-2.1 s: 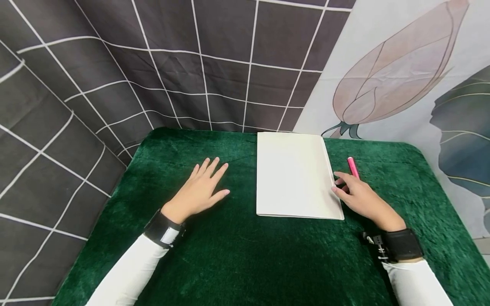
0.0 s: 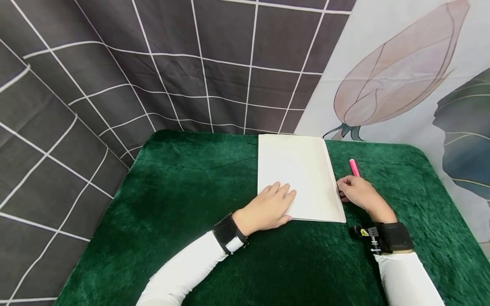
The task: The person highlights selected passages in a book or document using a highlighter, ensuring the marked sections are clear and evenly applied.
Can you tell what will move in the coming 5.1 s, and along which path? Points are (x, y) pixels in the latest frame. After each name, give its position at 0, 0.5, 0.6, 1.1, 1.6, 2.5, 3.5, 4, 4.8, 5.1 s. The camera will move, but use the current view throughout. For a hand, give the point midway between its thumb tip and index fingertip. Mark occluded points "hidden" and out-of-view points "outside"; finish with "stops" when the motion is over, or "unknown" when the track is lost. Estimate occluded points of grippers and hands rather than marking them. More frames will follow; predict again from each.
left hand: (297, 205) (303, 208) (303, 208) (303, 208) (303, 207) (302, 204) (289, 199) (279, 196) (261, 187) (257, 186)

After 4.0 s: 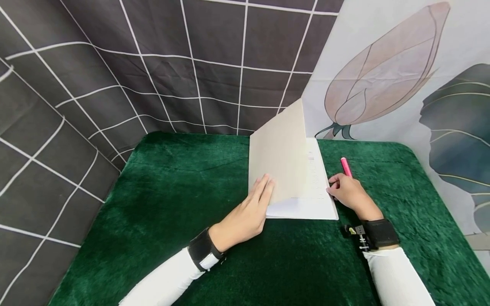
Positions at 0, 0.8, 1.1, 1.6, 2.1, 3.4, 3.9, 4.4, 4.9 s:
cream clip folder with papers: (286, 170) (282, 173) (281, 174) (277, 174) (270, 174) (257, 172) (254, 173) stops
left hand: (272, 195) (255, 187) (250, 186) (237, 176) (222, 158) (195, 154) (185, 161) (175, 172) (175, 182)

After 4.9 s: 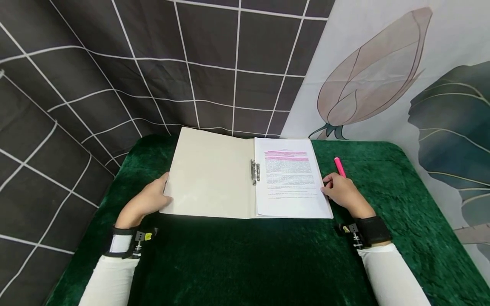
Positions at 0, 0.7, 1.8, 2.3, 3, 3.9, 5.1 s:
pink highlighter: (340, 168) (340, 168) (340, 168) (340, 168) (342, 174) (327, 161) (311, 153)
translucent highlighter cap: hidden hidden hidden (348, 189) (348, 190) (328, 180) (288, 168)
left hand: (171, 185) (178, 193) (183, 196) (184, 196) (184, 196) (194, 175) (263, 159)
right hand: (328, 186) (327, 186) (331, 171) (345, 169) (345, 176) (331, 158) (312, 150)

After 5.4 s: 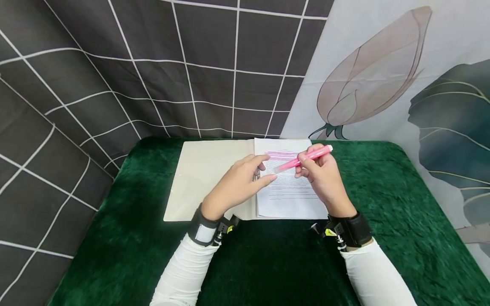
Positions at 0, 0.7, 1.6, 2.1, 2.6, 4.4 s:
pink highlighter: (305, 158) (302, 161) (298, 168) (300, 173) (299, 174) (362, 157)
translucent highlighter cap: (278, 169) (273, 170) (266, 172) hidden hidden (236, 162)
left hand: (276, 167) (285, 173) (283, 175) (285, 183) (282, 183) (249, 160)
right hand: (306, 156) (301, 160) (287, 169) (288, 175) (285, 176) (350, 153)

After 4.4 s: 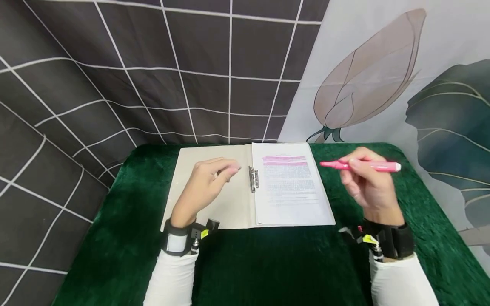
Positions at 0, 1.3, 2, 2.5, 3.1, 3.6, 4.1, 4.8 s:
pink highlighter: (361, 166) (341, 164) (342, 162) (343, 161) (347, 160) (345, 160) (343, 160) (337, 160)
translucent highlighter cap: (233, 170) (247, 168) (231, 160) (209, 160) hidden hidden hidden hidden
left hand: (246, 167) (256, 168) (239, 159) (216, 159) (181, 157) (163, 169) (163, 175) (162, 170)
right hand: (348, 158) (330, 159) (333, 157) (333, 156) (336, 154) (335, 154) (334, 154) (328, 154)

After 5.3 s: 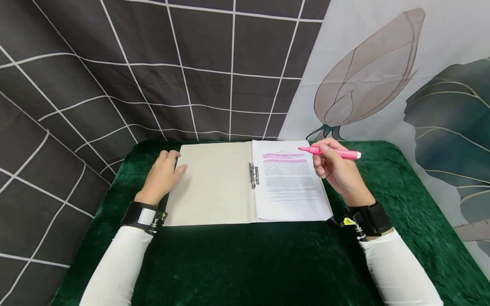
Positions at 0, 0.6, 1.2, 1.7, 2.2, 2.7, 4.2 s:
pink highlighter: (329, 152) (321, 150) (309, 150) (303, 152) (296, 152) (290, 152) (280, 157)
left hand: (184, 160) (229, 173) (258, 184) (271, 195) (272, 200) stops
right hand: (322, 147) (312, 147) (299, 149) (294, 152) (287, 153) (283, 153) (274, 159)

